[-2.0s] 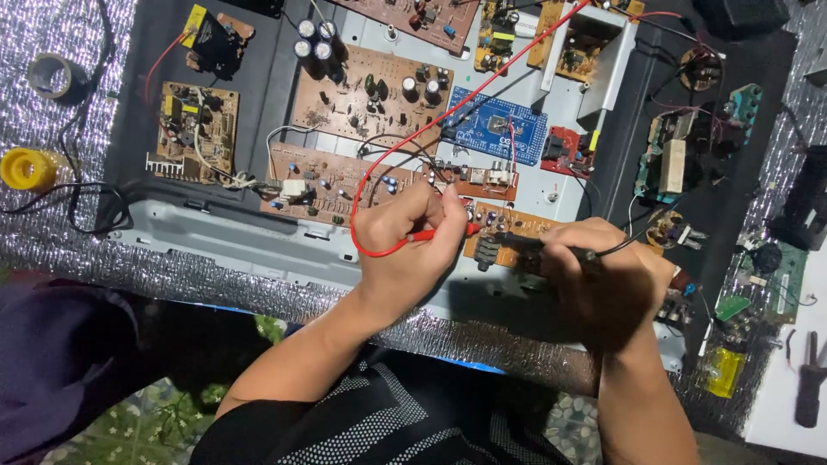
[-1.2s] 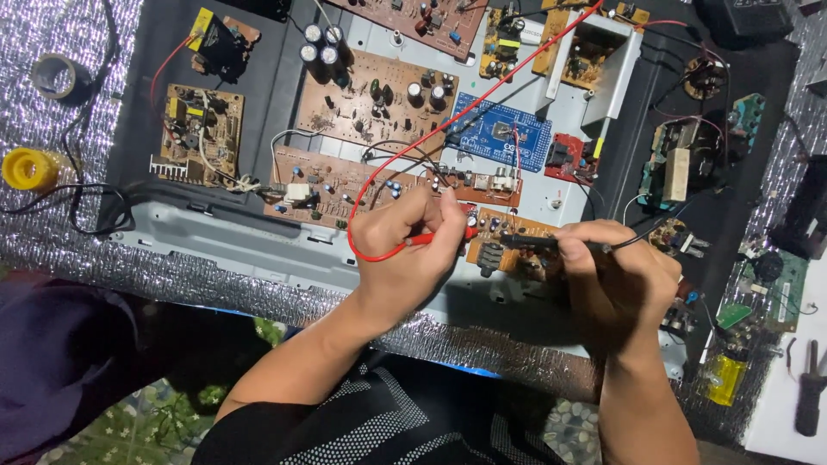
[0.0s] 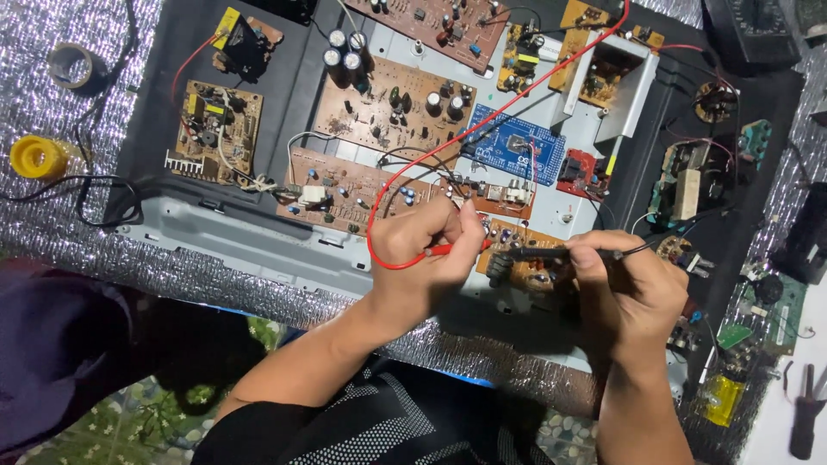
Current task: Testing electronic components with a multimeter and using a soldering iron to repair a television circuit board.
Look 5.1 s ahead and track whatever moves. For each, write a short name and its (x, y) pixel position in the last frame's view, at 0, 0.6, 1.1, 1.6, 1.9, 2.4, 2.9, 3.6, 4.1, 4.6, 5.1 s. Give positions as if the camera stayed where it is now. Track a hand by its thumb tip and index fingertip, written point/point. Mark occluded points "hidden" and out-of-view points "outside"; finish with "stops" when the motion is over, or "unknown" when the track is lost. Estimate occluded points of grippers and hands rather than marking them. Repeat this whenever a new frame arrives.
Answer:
black multimeter probe: (558, 253) (556, 250) (553, 252) (554, 252) (554, 252) (555, 252) (557, 252) (552, 254) (552, 255) (555, 257) (582, 255)
left hand: (466, 208)/(436, 253) (461, 209)/(435, 257) (459, 207)/(434, 257) (454, 205)/(427, 256) (458, 207)/(432, 254) (457, 207)/(432, 254) (456, 206)/(430, 254) (457, 221)/(433, 255) (456, 222)/(432, 256) (462, 221)/(433, 255) (457, 201)/(430, 251)
right hand: (582, 249)/(575, 247) (575, 243)/(569, 240) (574, 248)/(566, 243) (573, 248)/(567, 243) (573, 249)/(567, 247) (575, 249)/(568, 246) (576, 252)/(569, 247) (566, 250)/(563, 246) (567, 250)/(564, 247) (571, 251)/(566, 254) (605, 255)/(596, 250)

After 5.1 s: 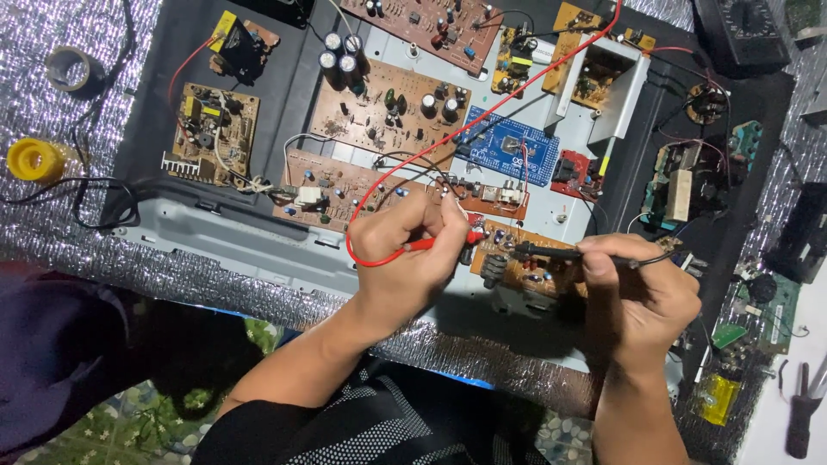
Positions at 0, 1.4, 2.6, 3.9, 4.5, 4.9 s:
red multimeter probe: (446, 240) (397, 242) (398, 266) (405, 263) stops
black multimeter probe: (575, 254) (583, 252) (518, 269) (521, 275) stops
left hand: (450, 201)/(423, 250) (406, 194)/(380, 248) (409, 225)/(385, 274) (414, 225)/(385, 275) stops
right hand: (597, 254)/(589, 250) (599, 257)/(610, 246) (527, 270)/(536, 266) (528, 276)/(535, 273) (533, 272)/(540, 270) (532, 273)/(543, 269)

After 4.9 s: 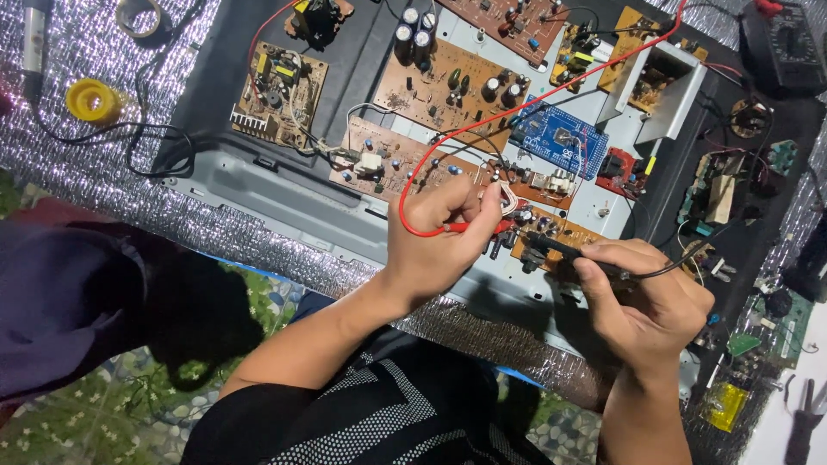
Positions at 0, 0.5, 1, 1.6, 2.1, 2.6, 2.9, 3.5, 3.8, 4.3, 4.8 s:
red multimeter probe: (478, 226) (480, 226) (482, 225) (486, 226) (487, 223) (440, 202) (445, 171) (449, 158) (457, 152) (432, 164) (435, 172)
black multimeter probe: (576, 254) (576, 254) (576, 254) (578, 253) (578, 253) (579, 261) (580, 260) (584, 218) (535, 185) (509, 174) (490, 178)
left hand: (492, 190)/(457, 234) (497, 189)/(462, 234) (497, 190)/(463, 234) (500, 190)/(466, 231) (498, 185)/(461, 230) (460, 152)/(423, 200) (464, 117)/(430, 174) (472, 105)/(431, 142) (477, 99)/(444, 140) (461, 122)/(416, 157) (461, 134)/(424, 167)
right hand: (583, 255)/(594, 252) (583, 256)/(593, 252) (584, 256)/(593, 249) (587, 257)/(594, 252) (585, 261)/(593, 254) (587, 266)/(595, 261) (590, 260)/(597, 255) (610, 212)/(617, 205) (542, 175)/(547, 184) (508, 179)/(512, 172) (486, 182)/(492, 171)

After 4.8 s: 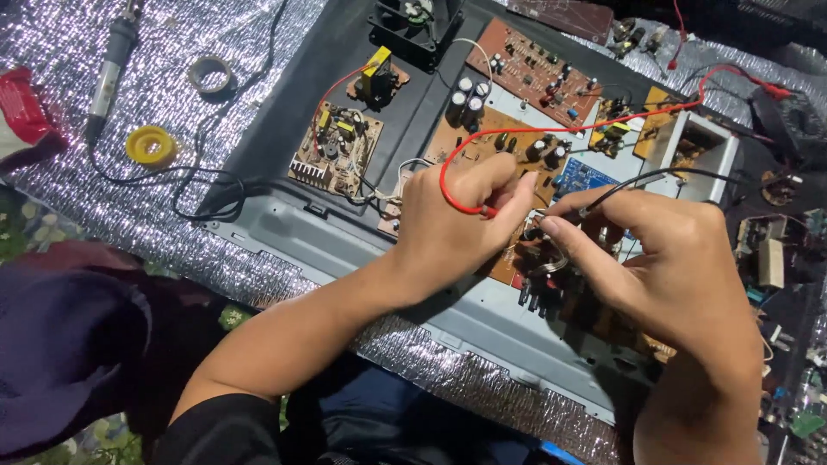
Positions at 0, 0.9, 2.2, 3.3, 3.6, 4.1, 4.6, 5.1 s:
red multimeter probe: (499, 216) (497, 218) (508, 225) (510, 231) stops
black multimeter probe: (556, 223) (557, 209) stops
left hand: (526, 179)/(488, 210) (521, 184)/(485, 214) (535, 186)/(494, 225) (535, 188)/(507, 227) (533, 188)/(504, 227) (536, 192)/(511, 229) (535, 191)/(507, 230) (536, 192)/(520, 227)
right hand: (553, 227)/(557, 217) (555, 211)/(562, 203) (555, 210)/(561, 202) (555, 212)/(568, 212) (555, 213)/(577, 223) (551, 214)/(558, 207) stops

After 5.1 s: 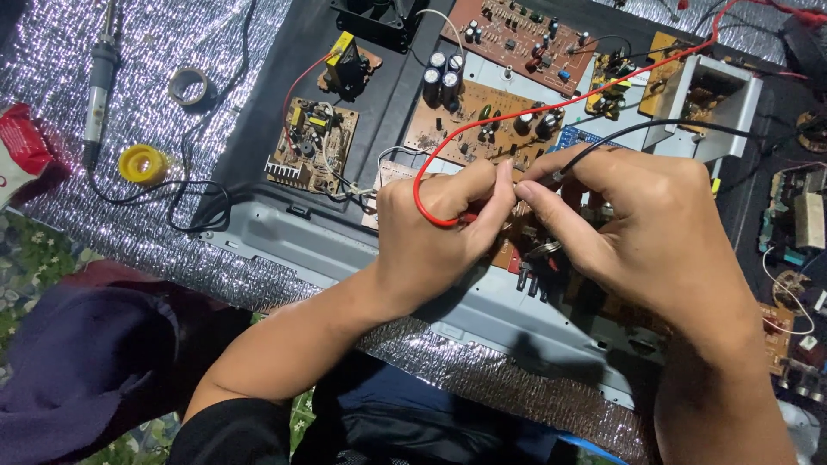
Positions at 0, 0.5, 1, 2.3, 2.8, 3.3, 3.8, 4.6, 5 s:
red multimeter probe: (477, 218) (454, 202) (454, 203) (452, 203) (440, 197) (427, 189) (439, 198) (429, 186) (430, 191)
black multimeter probe: (538, 186) (537, 180) (522, 187) (514, 190) (516, 189) (501, 194) (506, 189) stops
left hand: (503, 169)/(491, 208) (469, 149)/(439, 202) (472, 151)/(440, 202) (471, 154)/(443, 192) (471, 153)/(439, 181) (449, 151)/(417, 188) (443, 157)/(414, 185) (458, 134)/(414, 179) (460, 143)/(418, 193)
right hand: (531, 188)/(530, 178) (534, 177)/(544, 173) (514, 189)/(526, 183) (511, 190)/(534, 202) (507, 192)/(531, 208) (506, 193)/(515, 190) (503, 192)/(509, 184) (507, 192)/(513, 177) (510, 191)/(519, 184)

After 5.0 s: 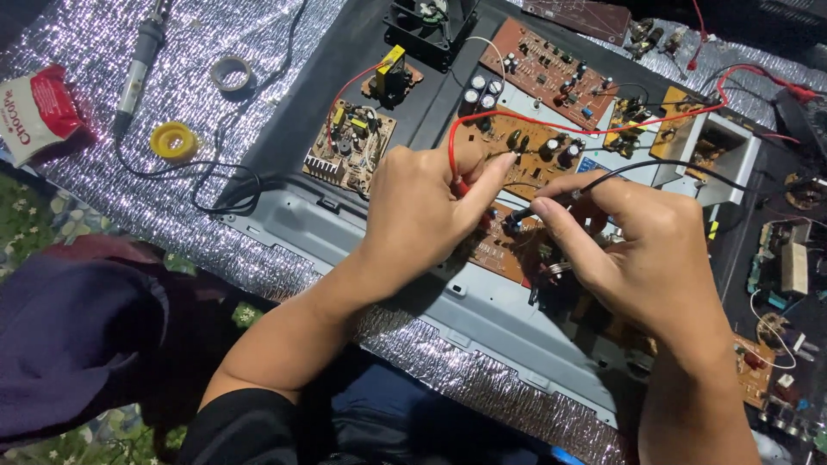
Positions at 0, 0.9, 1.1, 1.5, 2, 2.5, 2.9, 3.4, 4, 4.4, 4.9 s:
left hand: (506, 158)/(459, 198) (512, 163)/(469, 204) (513, 162)/(469, 202) (516, 166)/(467, 206) (514, 165)/(468, 203) (508, 160)/(478, 193) (509, 161)/(466, 201) (510, 160)/(467, 201) (507, 156)/(468, 197) (505, 156)/(466, 196) (506, 153)/(457, 196)

